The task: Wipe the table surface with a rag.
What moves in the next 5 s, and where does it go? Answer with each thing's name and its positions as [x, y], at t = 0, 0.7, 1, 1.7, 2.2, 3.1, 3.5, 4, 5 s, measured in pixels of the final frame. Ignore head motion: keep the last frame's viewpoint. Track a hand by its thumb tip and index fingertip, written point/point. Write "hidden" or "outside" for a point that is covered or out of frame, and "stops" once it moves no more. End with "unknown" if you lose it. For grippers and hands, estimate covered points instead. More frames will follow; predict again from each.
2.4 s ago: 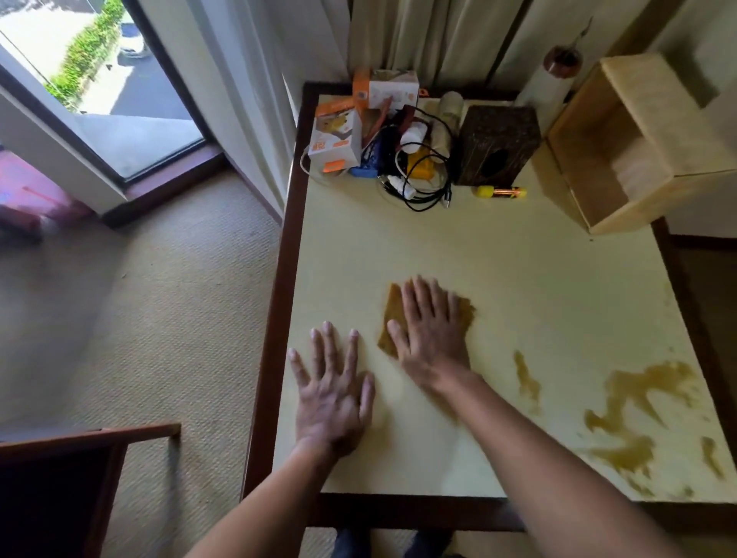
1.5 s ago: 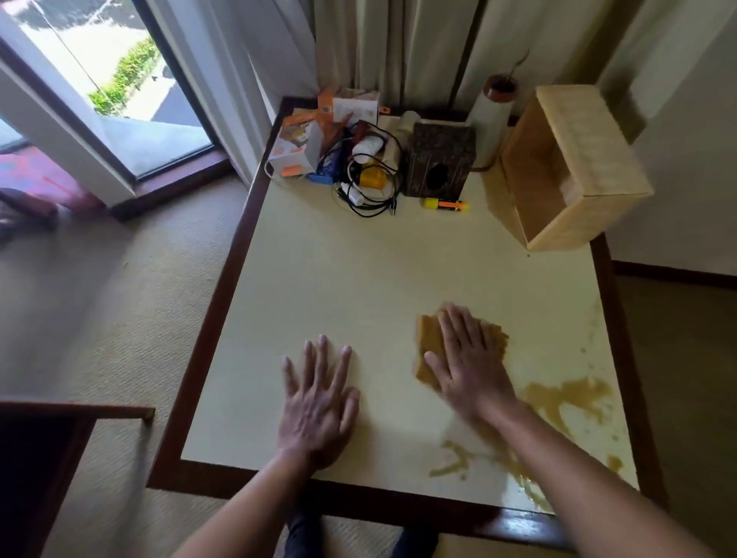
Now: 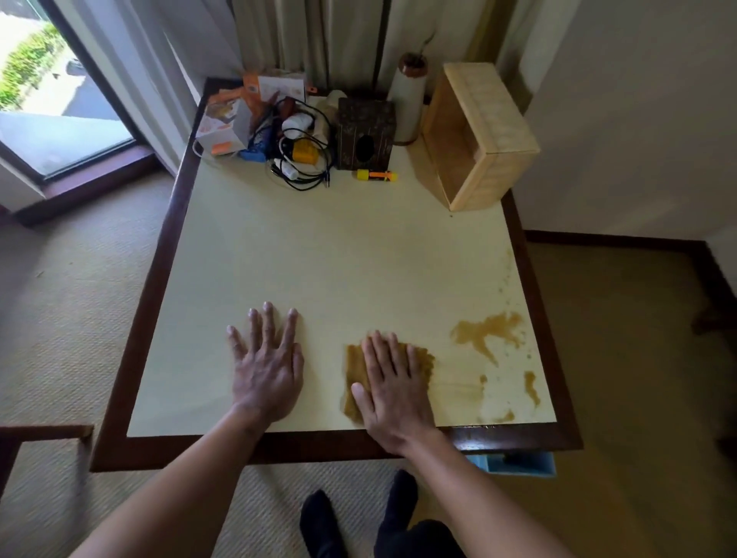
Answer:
yellow rag: [386, 380] [498, 388] [509, 289] [499, 243] [499, 347] [534, 381] [502, 245] [481, 268] [512, 406]
left hand: [297, 348]/[288, 312] [389, 353]/[373, 314] [389, 353]/[375, 313] [388, 358]/[373, 317] [385, 358]/[371, 317] [387, 358]/[371, 318] [388, 361]/[372, 318] [389, 361]/[372, 317] [386, 353]/[357, 314]
right hand: [359, 383]/[373, 338] [472, 391]/[484, 349] [492, 287]/[504, 262] [490, 239]/[510, 222] [480, 359]/[482, 317] [519, 382]/[538, 352] [492, 242]/[511, 224] [461, 263]/[486, 246] [491, 413]/[499, 368]

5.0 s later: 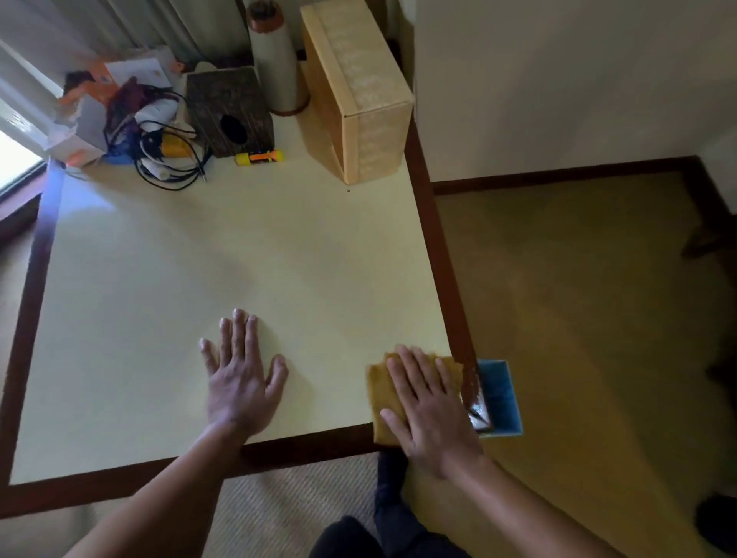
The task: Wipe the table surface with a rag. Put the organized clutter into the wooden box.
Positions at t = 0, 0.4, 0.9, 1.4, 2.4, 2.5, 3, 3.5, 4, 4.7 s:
yellow rag: [411, 397] [397, 409] [274, 426] [1, 445] outside outside outside hidden hidden hidden
wooden box: [356, 92] [356, 92] [356, 92] [356, 92] [356, 92] [356, 92] [356, 92] [356, 92] [363, 97] [388, 114]
left hand: [278, 357]/[246, 319] [280, 357]/[248, 320] [184, 376]/[184, 344] outside/[27, 379] [2, 383]/[36, 378] outside/[38, 374] outside/[13, 386] [50, 249]/[68, 244] [302, 64]/[312, 62] [314, 59]/[320, 57]
right hand: [388, 406]/[398, 357] [372, 416]/[385, 365] [275, 421]/[301, 373] [37, 449]/[60, 394] [37, 433]/[59, 381] [47, 381]/[79, 335] [8, 441]/[41, 390] [164, 244]/[185, 211] [317, 108]/[405, 65] [402, 77]/[474, 21]

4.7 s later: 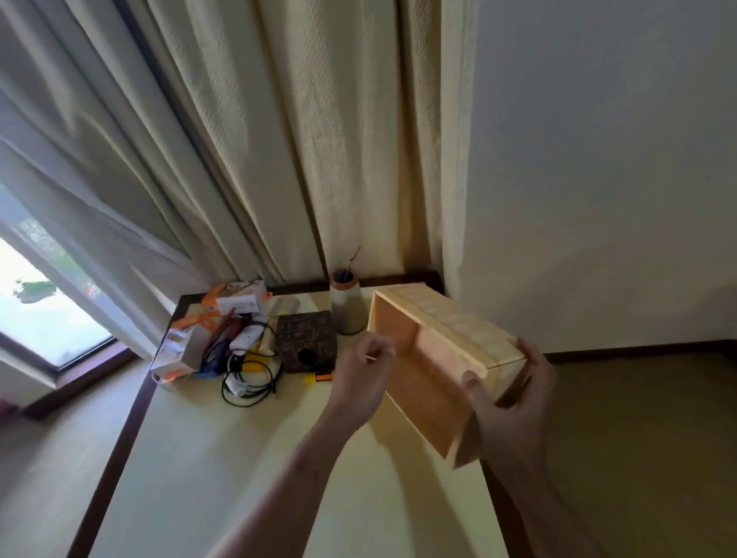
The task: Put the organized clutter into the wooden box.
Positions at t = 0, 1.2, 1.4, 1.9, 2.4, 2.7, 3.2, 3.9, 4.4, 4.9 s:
wooden box: [443, 370] outside stops
white and orange charger box: [181, 350] [181, 350] [181, 350] [181, 350] [186, 335] [167, 337] [179, 486] outside outside outside
white and orange charger box: [237, 300] [237, 300] [237, 300] [237, 300] [253, 302] [220, 282] [257, 449] outside outside outside
left hand: [389, 347]/[394, 345] [198, 473]/[199, 460] [190, 424]/[199, 424] [185, 334]/[174, 332] [192, 320]/[171, 325] [167, 330]/[146, 330] [160, 543]/[144, 454] outside outside/[261, 525] outside/[262, 547]
right hand: [466, 378]/[520, 340] [334, 454]/[341, 436] [289, 409]/[288, 404] [218, 297]/[237, 293] [240, 295]/[274, 301] [211, 273]/[241, 268] [257, 430]/[270, 404] [317, 554]/[327, 520] outside/[307, 538] [281, 553]/[294, 525]

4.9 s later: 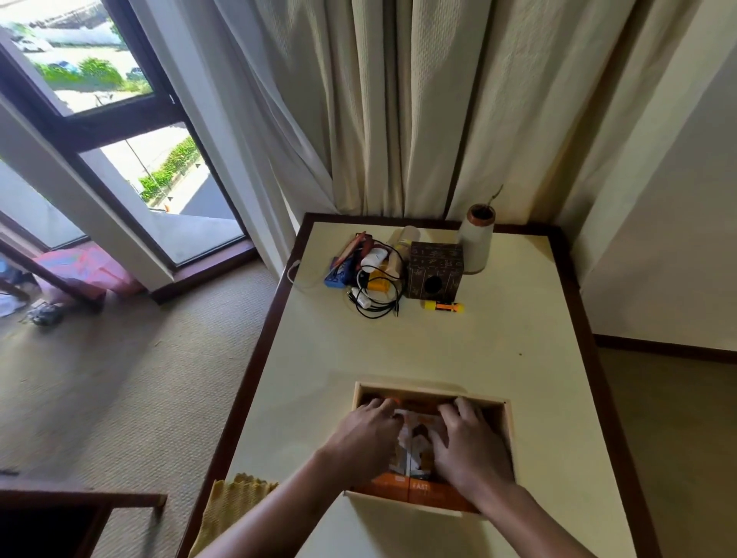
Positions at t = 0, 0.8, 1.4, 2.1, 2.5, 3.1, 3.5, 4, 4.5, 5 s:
white and orange charger box: [389, 454] hidden hidden hidden [380, 418] stops
white and orange charger box: [435, 457] hidden hidden hidden [437, 427] stops
stack of paper cups: [407, 242] [395, 260] [399, 210] [387, 199] [395, 268] [394, 459] [410, 470] stops
red badge holder with lanyard: [349, 250] [355, 243] [358, 251] [352, 239] [355, 226] [372, 386] [354, 365] [320, 316] [391, 369] [394, 369]
white tube with blue label: [373, 260] [373, 260] [373, 260] [373, 260] [373, 260] [373, 260] [373, 260] [373, 260] [373, 260] [406, 297]
left hand: [395, 443]/[404, 421] [351, 245]/[348, 238] [351, 251]/[347, 246] [340, 235]/[343, 235] [344, 207]/[351, 205] [364, 376]/[367, 375] [345, 349]/[350, 348] [306, 294]/[312, 301] [377, 332]/[374, 349] [374, 341]/[371, 349]
right hand: [428, 427]/[435, 411] [395, 226]/[404, 221] [386, 205]/[408, 193] [371, 194]/[391, 181] [390, 270]/[399, 255] [397, 448]/[389, 428] [373, 291]/[369, 296] [396, 273]/[382, 286] [429, 321]/[438, 331] [402, 310]/[419, 301]

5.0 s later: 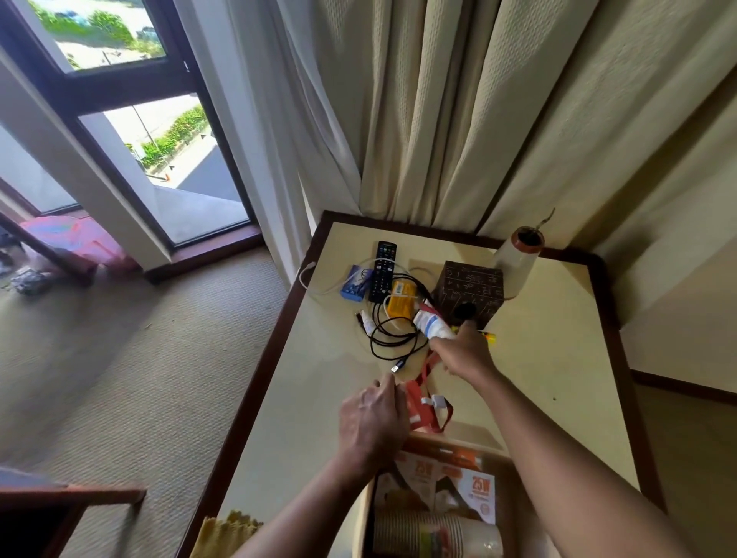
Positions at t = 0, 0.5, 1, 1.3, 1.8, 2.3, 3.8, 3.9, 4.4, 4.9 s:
red badge holder with lanyard: [417, 408] [407, 404] [400, 406] [406, 411] [441, 422] [471, 398] [449, 328] [451, 371] [445, 391] [474, 343]
white tube with blue label: [436, 327] [510, 388] [432, 487] [426, 497] outside stops
left hand: [403, 381]/[397, 387] [398, 380]/[392, 395] [395, 385]/[390, 402] [399, 391]/[388, 397] [434, 407]/[445, 392] [465, 371]/[485, 342] [421, 311]/[441, 304] [421, 337]/[446, 334] [426, 362]/[439, 349] [461, 306]/[478, 301]
right hand: [434, 344]/[452, 334] [514, 401]/[514, 390] [474, 513]/[441, 468] [470, 518]/[433, 498] [461, 428]/[464, 384] [480, 449]/[460, 434] [481, 394]/[465, 409] [504, 374]/[492, 389] [472, 454]/[485, 350] [479, 390]/[453, 407]

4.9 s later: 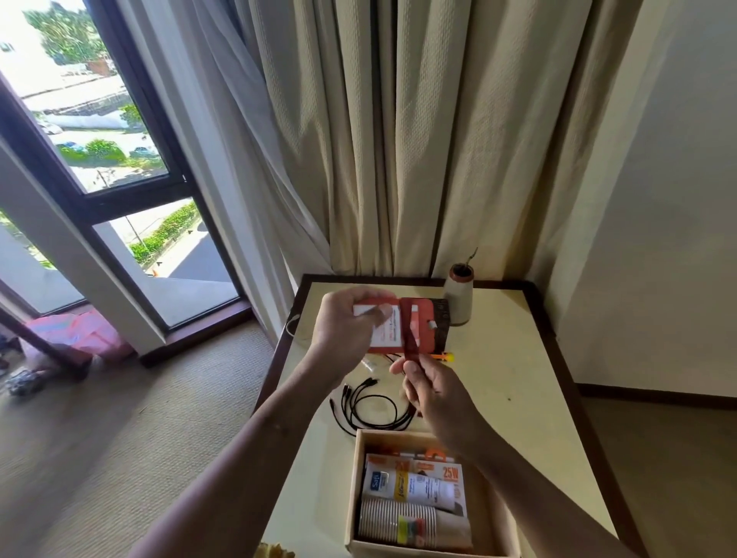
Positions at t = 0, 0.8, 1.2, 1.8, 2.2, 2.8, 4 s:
red badge holder with lanyard: [394, 326] [407, 350] [413, 420] [404, 494] [395, 515] [403, 517] [403, 517]
left hand: [383, 304]/[393, 299] [385, 345]/[390, 331] [418, 458]/[415, 444] [364, 424]/[365, 417] [365, 429]/[374, 428] [357, 398]/[361, 418] [342, 325]/[335, 314]
right hand: [409, 363]/[392, 377] [422, 382]/[410, 388] [446, 401]/[425, 410] [420, 480]/[414, 465] [410, 498]/[409, 491] [416, 422]/[412, 423] [356, 324]/[372, 323]

